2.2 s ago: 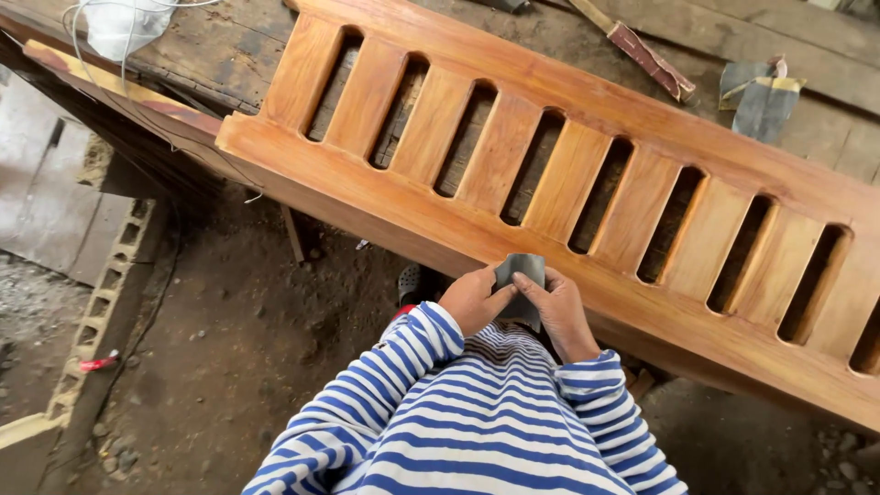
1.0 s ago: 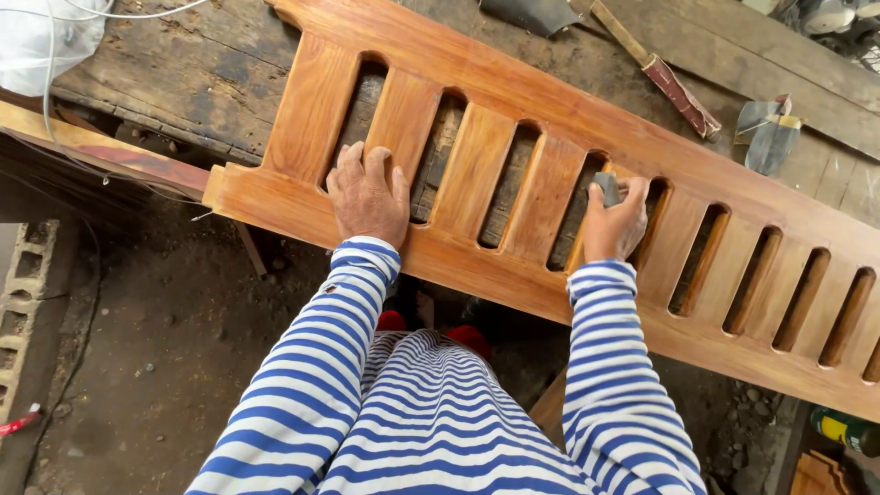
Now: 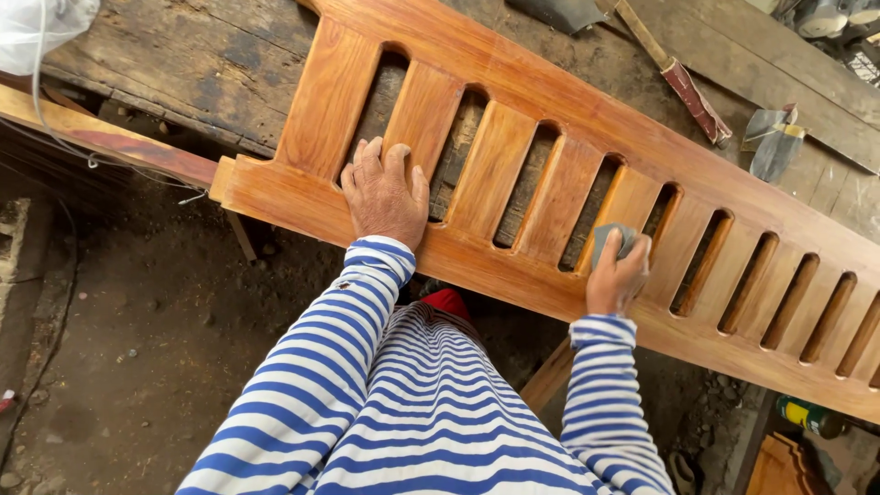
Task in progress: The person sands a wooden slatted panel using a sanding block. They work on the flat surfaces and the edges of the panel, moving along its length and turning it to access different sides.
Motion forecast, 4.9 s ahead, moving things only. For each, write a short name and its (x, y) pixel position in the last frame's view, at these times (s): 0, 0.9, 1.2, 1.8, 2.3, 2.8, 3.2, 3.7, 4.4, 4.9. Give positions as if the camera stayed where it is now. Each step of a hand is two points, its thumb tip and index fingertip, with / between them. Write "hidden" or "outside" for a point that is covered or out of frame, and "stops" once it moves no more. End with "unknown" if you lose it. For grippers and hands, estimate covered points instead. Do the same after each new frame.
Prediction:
folded gray sandpaper: (613, 243) (616, 183) (595, 235) (603, 213) (618, 176) (597, 246) (626, 188) (610, 215) (582, 278) (609, 234)
right hand: (612, 230)/(620, 240) (615, 179)/(636, 184) (598, 227)/(613, 234) (606, 203)/(622, 208) (618, 167)/(635, 173) (595, 233)/(613, 241) (626, 178)/(643, 193) (614, 201)/(628, 217) (583, 259)/(593, 273) (608, 221)/(623, 236)

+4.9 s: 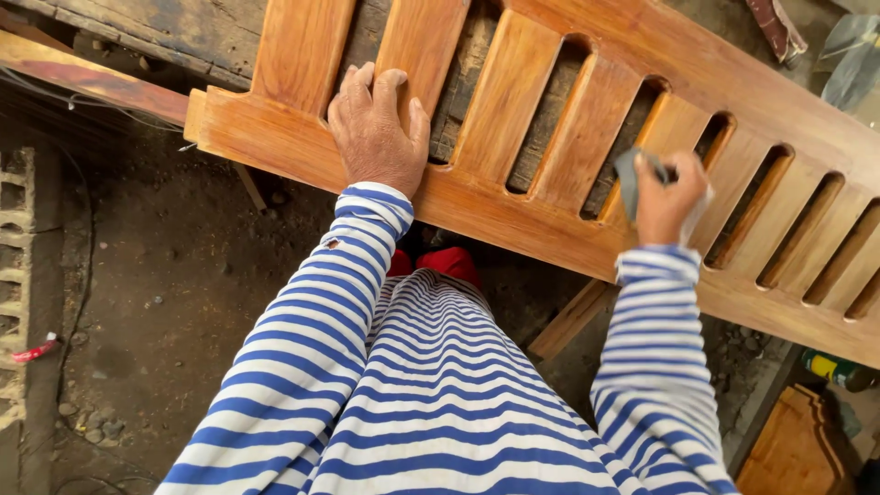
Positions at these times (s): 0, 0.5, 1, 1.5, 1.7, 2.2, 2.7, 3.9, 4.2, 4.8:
folded gray sandpaper: (635, 176) (604, 242) (649, 180) (603, 217) (634, 154) (628, 185) (569, 229) (521, 110) (511, 136) (533, 63)
left hand: (412, 102)/(400, 80) (415, 99)/(402, 74) (414, 101)/(400, 75) (412, 99)/(399, 74) (410, 104)/(395, 79) (410, 103)/(393, 78) (412, 101)/(394, 74) (344, 40)/outside stops
right hand: (635, 161)/(651, 178) (609, 222)/(617, 240) (652, 158)/(670, 184) (599, 200)/(622, 213) (629, 137)/(658, 150) (631, 163)/(652, 179) (574, 213)/(582, 215) (520, 93)/(534, 110) (516, 116)/(524, 138) (540, 47)/(550, 65)

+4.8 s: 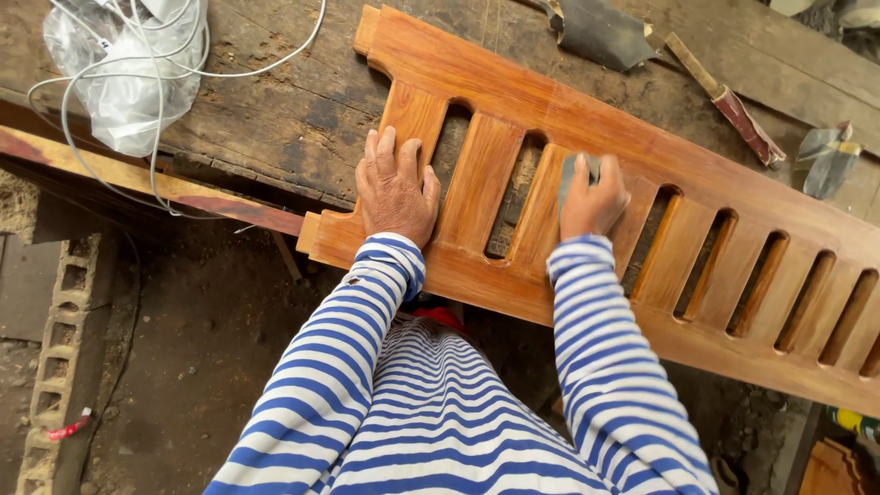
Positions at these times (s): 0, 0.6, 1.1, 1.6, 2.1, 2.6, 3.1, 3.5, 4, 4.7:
folded gray sandpaper: (575, 175) (566, 174) (536, 261) (543, 222) (562, 168) (533, 264) (539, 250) (555, 192) (536, 267) (540, 266)
right hand: (580, 163)/(589, 176) (564, 161)/(575, 176) (534, 241)/(543, 256) (543, 205)/(555, 218) (562, 158)/(574, 174) (533, 245)/(544, 264) (541, 228)/(546, 246) (559, 178)/(568, 194) (541, 244)/(549, 261) (543, 241)/(551, 259)

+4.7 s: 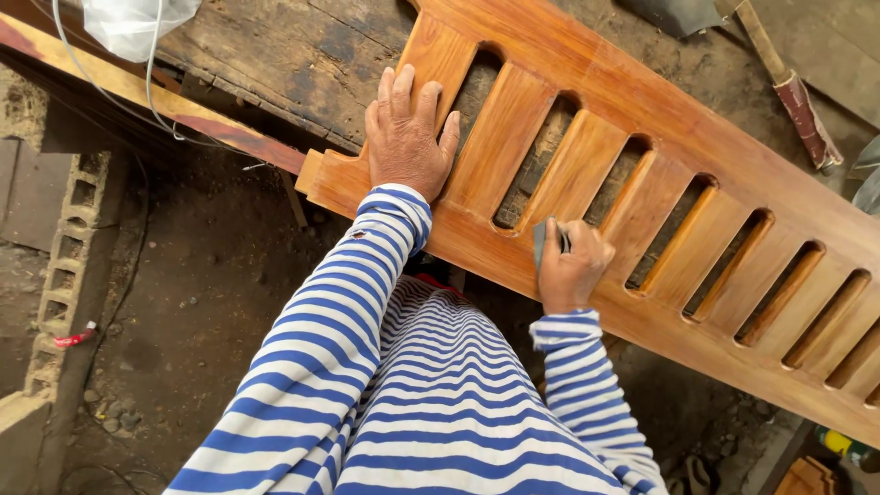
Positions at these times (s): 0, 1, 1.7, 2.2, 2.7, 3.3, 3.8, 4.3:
folded gray sandpaper: (546, 242) (590, 133) (550, 363) (535, 324) (514, 298) (539, 283) (569, 305) (617, 324)
left hand: (454, 114)/(436, 90) (453, 114)/(438, 87) (463, 142)/(454, 111) (529, 339)/(551, 301) (511, 289)/(514, 275) (561, 274)/(531, 266) (600, 276)/(572, 284) (642, 307)/(646, 305)
right hand: (553, 216)/(558, 236) (597, 118)/(603, 138) (560, 347)/(560, 363) (541, 323)/(552, 321) (511, 311)/(517, 306) (760, 321)/(771, 322) (755, 322)/(760, 322) (763, 326)/(765, 323)

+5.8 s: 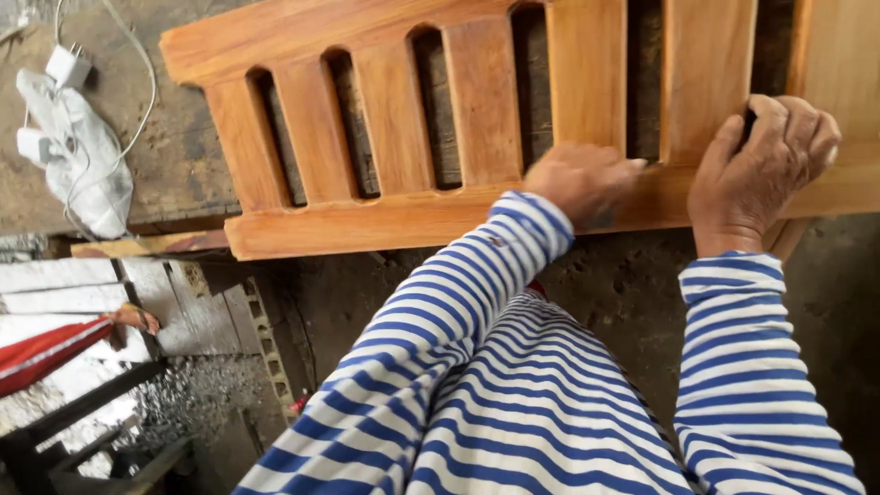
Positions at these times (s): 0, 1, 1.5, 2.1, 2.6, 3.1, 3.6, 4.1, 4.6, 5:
folded gray sandpaper: (600, 213) (579, 219) (309, 233) (379, 210) (497, 187) (499, 187) (499, 184) (497, 183) (499, 187) (485, 256)
gray sandpaper with yellow edge: outside outside outside outside outside outside outside outside (622, 136) (597, 183)
left hand: (614, 178)/(617, 173) (598, 195)/(614, 179) (291, 186)/(286, 217) (340, 169)/(349, 200) (470, 142)/(471, 170) (467, 140)/(468, 168) (470, 141)/(470, 166) (470, 138)/(470, 161) (473, 138)/(472, 161) (444, 215)/(458, 242)
right hand: (739, 116)/(751, 102) (744, 119)/(741, 115) (725, 126)/(728, 114) (713, 126)/(729, 92) outside outside outside outside (609, 77)/(619, 104) (584, 144)/(587, 147)

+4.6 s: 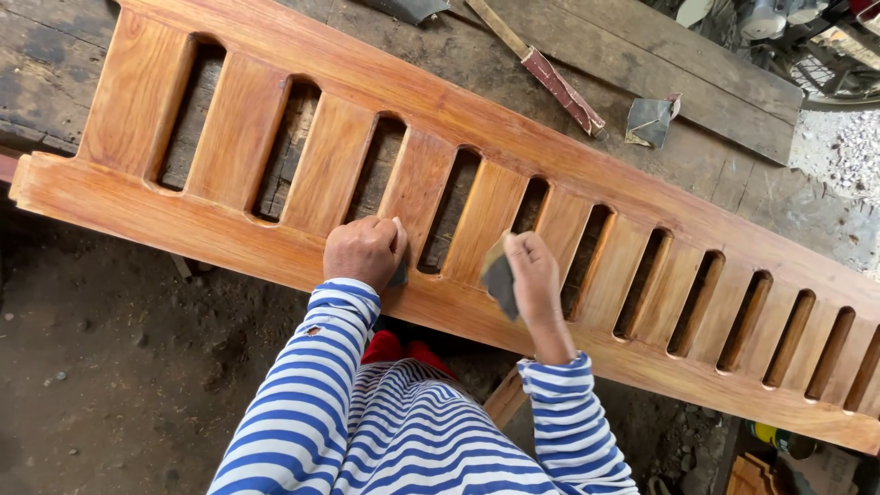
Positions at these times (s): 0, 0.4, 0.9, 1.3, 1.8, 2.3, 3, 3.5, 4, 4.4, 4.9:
folded gray sandpaper: (399, 271) (367, 326) (317, 478) outside outside outside outside outside (425, 486) outside (430, 482)
gray sandpaper with yellow edge: (500, 278) (466, 301) (467, 313) (376, 275) (450, 325) (392, 292) (350, 252) (443, 321) (391, 278) (482, 349) (356, 272)
left hand: (396, 222)/(386, 239) (347, 274)/(346, 303) (275, 465)/(296, 480) outside outside outside outside outside outside outside (403, 487)/(420, 489)
right hand: (511, 237)/(508, 256) (473, 269)/(473, 272) (420, 289)/(446, 308) (336, 246)/(362, 256) (407, 289)/(434, 306) (347, 255)/(376, 272) (308, 220)/(334, 235) (397, 290)/(426, 300) (350, 249)/(372, 260) (440, 316)/(464, 328) (308, 246)/(334, 256)

